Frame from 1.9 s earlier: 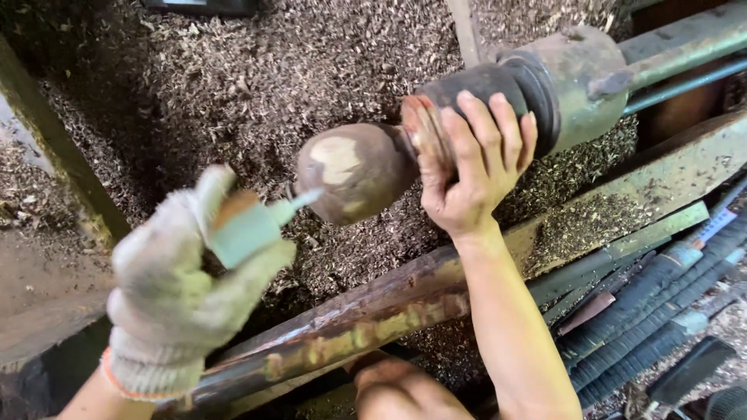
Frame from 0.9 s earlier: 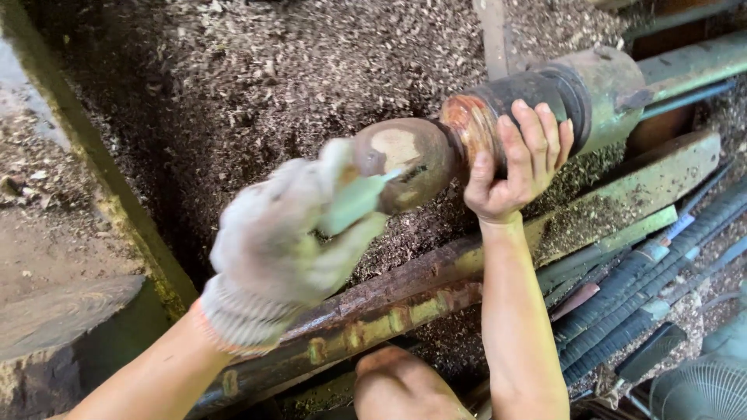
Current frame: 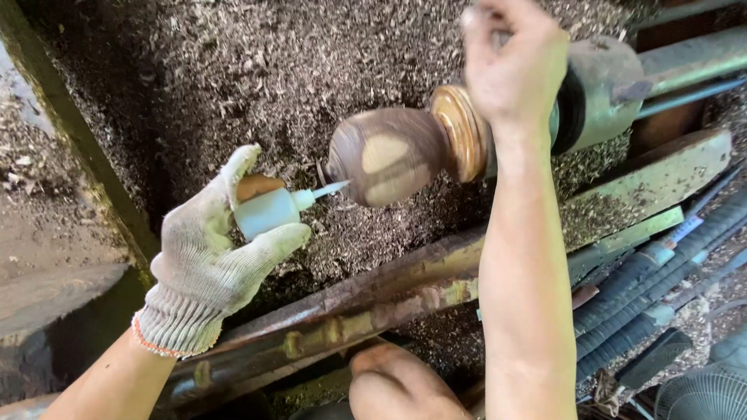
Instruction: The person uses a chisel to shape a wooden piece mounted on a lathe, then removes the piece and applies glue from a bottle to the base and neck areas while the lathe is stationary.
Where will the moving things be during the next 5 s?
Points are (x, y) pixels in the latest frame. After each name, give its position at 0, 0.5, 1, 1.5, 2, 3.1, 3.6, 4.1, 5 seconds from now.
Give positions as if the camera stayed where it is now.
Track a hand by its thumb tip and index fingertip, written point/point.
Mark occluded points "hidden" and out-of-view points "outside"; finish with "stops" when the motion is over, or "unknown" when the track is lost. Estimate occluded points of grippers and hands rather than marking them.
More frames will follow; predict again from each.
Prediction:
small white glue bottle: (271, 212) (234, 208) (254, 216) (281, 211) (280, 209) hidden (157, 163) outside outside
rounded wooden workpiece: (386, 155) (395, 155) (407, 166) (388, 161) (388, 157) (346, 183) stops
cylindrical metal lathe chuck: (558, 111) (523, 92) (529, 107) (491, 92) (492, 86) (535, 121) stops
left hand: (298, 231)/(251, 149) (261, 222)/(210, 149) (274, 225)/(247, 166) (298, 226)/(279, 175) (290, 215)/(276, 172) (43, 208)/(65, 211) (34, 169)/outside (60, 227)/outside (3, 228)/outside
right hand: (469, 19)/(476, 5) (457, 106)/(465, 88) (445, 41)/(449, 14) (447, 108)/(467, 85) (457, 104)/(470, 83) (237, 35)/outside (277, 143)/(280, 119) (392, 185)/(401, 160) (398, 176)/(390, 158)

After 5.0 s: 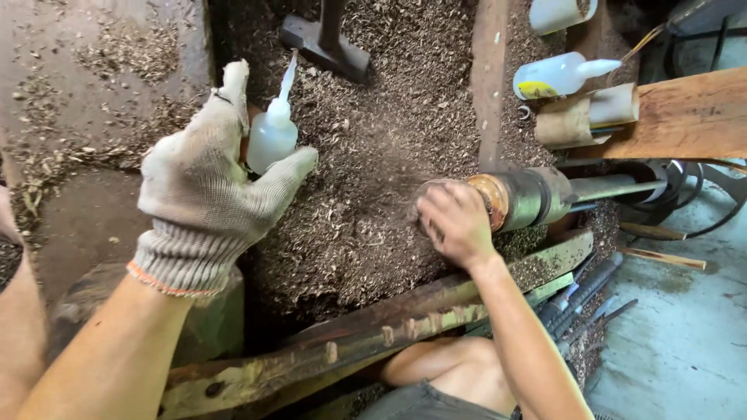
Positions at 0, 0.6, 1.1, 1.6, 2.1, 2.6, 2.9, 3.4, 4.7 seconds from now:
small white glue bottle: (272, 136) (278, 150) (287, 158) (306, 178) (387, 212) (394, 205) (398, 204) (406, 205) (398, 192)
left hand: (310, 146)/(237, 62) (313, 176)/(253, 82) (319, 175)/(261, 88) (333, 189)/(292, 114) (396, 219)/(385, 182) (402, 217)/(391, 178) (403, 217)/(389, 190) (404, 219)/(399, 183) (402, 203)/(392, 169)
right hand: (431, 203)/(428, 190) (417, 216)/(404, 205) (418, 205)/(416, 203) (416, 205)/(415, 194) (446, 153)/(438, 157) (451, 144)/(445, 145) stops

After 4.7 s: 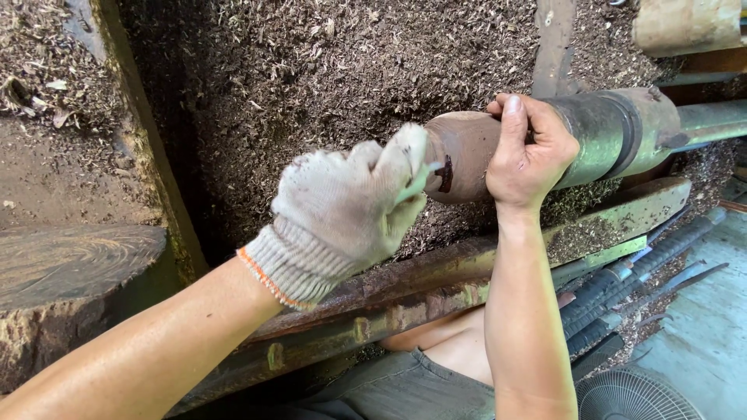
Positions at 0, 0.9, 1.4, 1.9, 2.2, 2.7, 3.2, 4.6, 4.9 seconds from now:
small white glue bottle: (416, 182) (413, 198) (409, 213) (93, 90) (178, 68) (225, 87) (245, 111) (230, 124) (248, 134)
left hand: (421, 198)/(410, 148) (420, 206)/(410, 160) (416, 226)/(413, 167) (158, 123)/outside (228, 89)/outside (274, 114)/outside (280, 137)/outside (270, 153)/outside (288, 161)/(221, 18)
right hand: (515, 98)/(503, 96) (506, 94)/(496, 91) (501, 88)/(491, 87) (312, 155)/(305, 135) (236, 139)/(227, 120) (269, 178)/(257, 154) (429, 203)/(430, 173) (428, 178)/(448, 159) (462, 119)/(530, 55)

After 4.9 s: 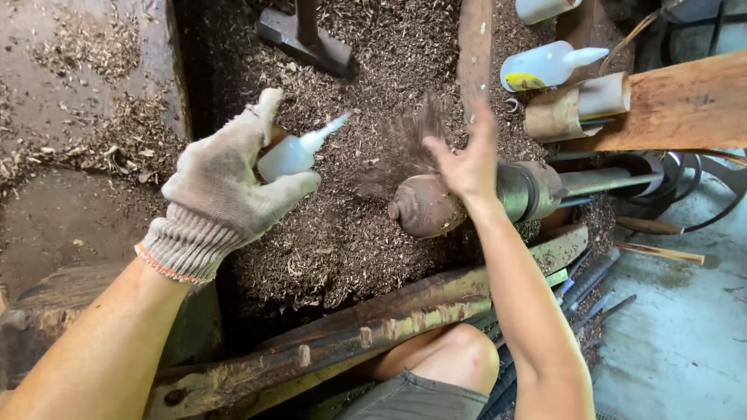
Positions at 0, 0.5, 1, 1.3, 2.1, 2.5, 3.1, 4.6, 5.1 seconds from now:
small white glue bottle: (287, 157) (366, 212) (380, 205) (384, 208) (382, 198) (381, 191) (350, 178) (264, 137) (271, 143)
left hand: (313, 174)/(276, 89) (377, 225)/(364, 178) (391, 216)/(375, 179) (388, 218)/(386, 170) (392, 209)/(381, 164) (389, 203)/(373, 170) (363, 187)/(338, 146) (282, 158)/(234, 56) (289, 162)/(241, 62)
right hand: (416, 157)/(453, 115) (447, 148)/(462, 121) (459, 133)/(456, 124) (456, 130)/(452, 124) (440, 130)/(438, 124) (447, 126)/(443, 122) (462, 129)/(455, 121) (414, 216)/(395, 204) (397, 213)/(399, 192)

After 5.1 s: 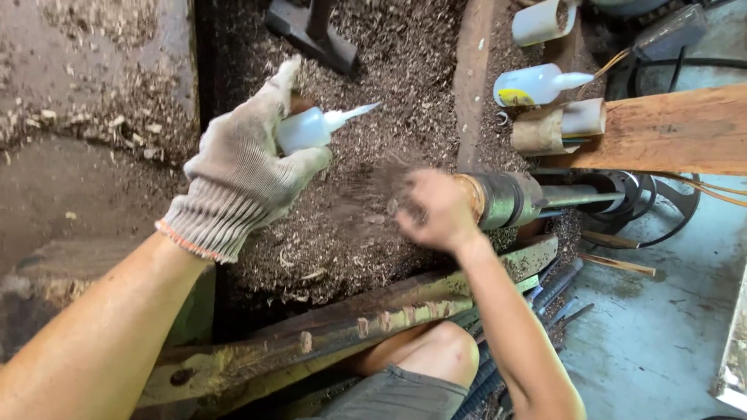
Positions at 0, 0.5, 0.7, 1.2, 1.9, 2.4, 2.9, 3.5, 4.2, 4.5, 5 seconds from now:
small white glue bottle: (305, 131) (305, 137) (305, 144) (302, 146) (367, 205) (381, 212) (385, 212) (381, 212) (375, 202) (374, 202) (372, 210)
left hand: (320, 150)/(287, 53) (321, 160)/(287, 66) (320, 162)/(288, 71) (319, 166)/(289, 78) (381, 215)/(359, 186) (392, 221)/(377, 190) (394, 218)/(379, 190) (391, 223)/(381, 188) (386, 215)/(372, 172) (384, 215)/(371, 173) (383, 220)/(369, 188)
right hand: (401, 214)/(405, 194) (391, 215)/(403, 188) (403, 194)/(408, 176) (414, 162)/(427, 135) (450, 148)/(450, 141) (454, 139)/(455, 136) (453, 138)/(455, 134) (452, 137)/(455, 134) (438, 161)/(440, 168) (454, 165)/(456, 161) (448, 163)/(457, 159)

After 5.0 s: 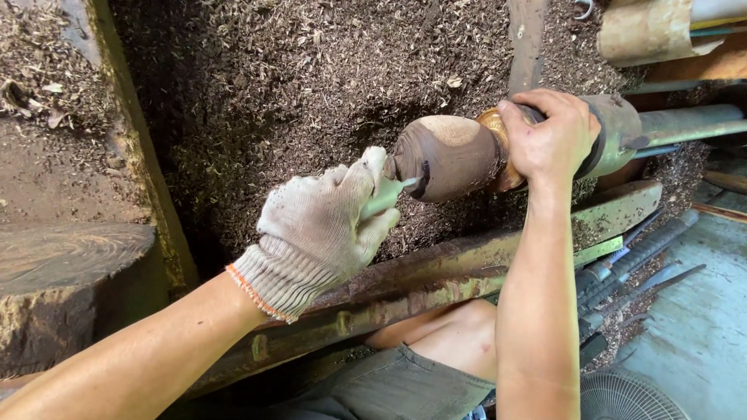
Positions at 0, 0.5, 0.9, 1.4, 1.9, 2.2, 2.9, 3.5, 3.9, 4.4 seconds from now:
small white glue bottle: (382, 196) (388, 181) (344, 185) (374, 181) (384, 184) (397, 176) (348, 157) (356, 162) (356, 165) (362, 169)
rounded wooden workpiece: (448, 157) (447, 157) (446, 162) (444, 156) (449, 148) (445, 155) (480, 186) stops
cylindrical metal lathe chuck: (593, 138) (590, 138) (588, 148) (569, 142) (581, 138) (582, 141) (594, 175) stops
left hand: (397, 209)/(378, 167) (401, 194)/(377, 149) (365, 208)/(334, 127) (392, 201)/(366, 128) (402, 194)/(377, 127) (415, 200)/(393, 125) (371, 180)/(329, 92) (385, 184)/(337, 86) (379, 187)/(338, 92) (381, 193)/(341, 98)
right hand: (503, 109)/(517, 102) (504, 98)/(521, 92) (529, 40)/(529, 37) (524, 118)/(531, 113) (532, 94)/(531, 91) (522, 89)/(522, 86) (372, 241)/(356, 209) (391, 267)/(381, 243) (422, 187)/(428, 172) (430, 158)/(436, 152)

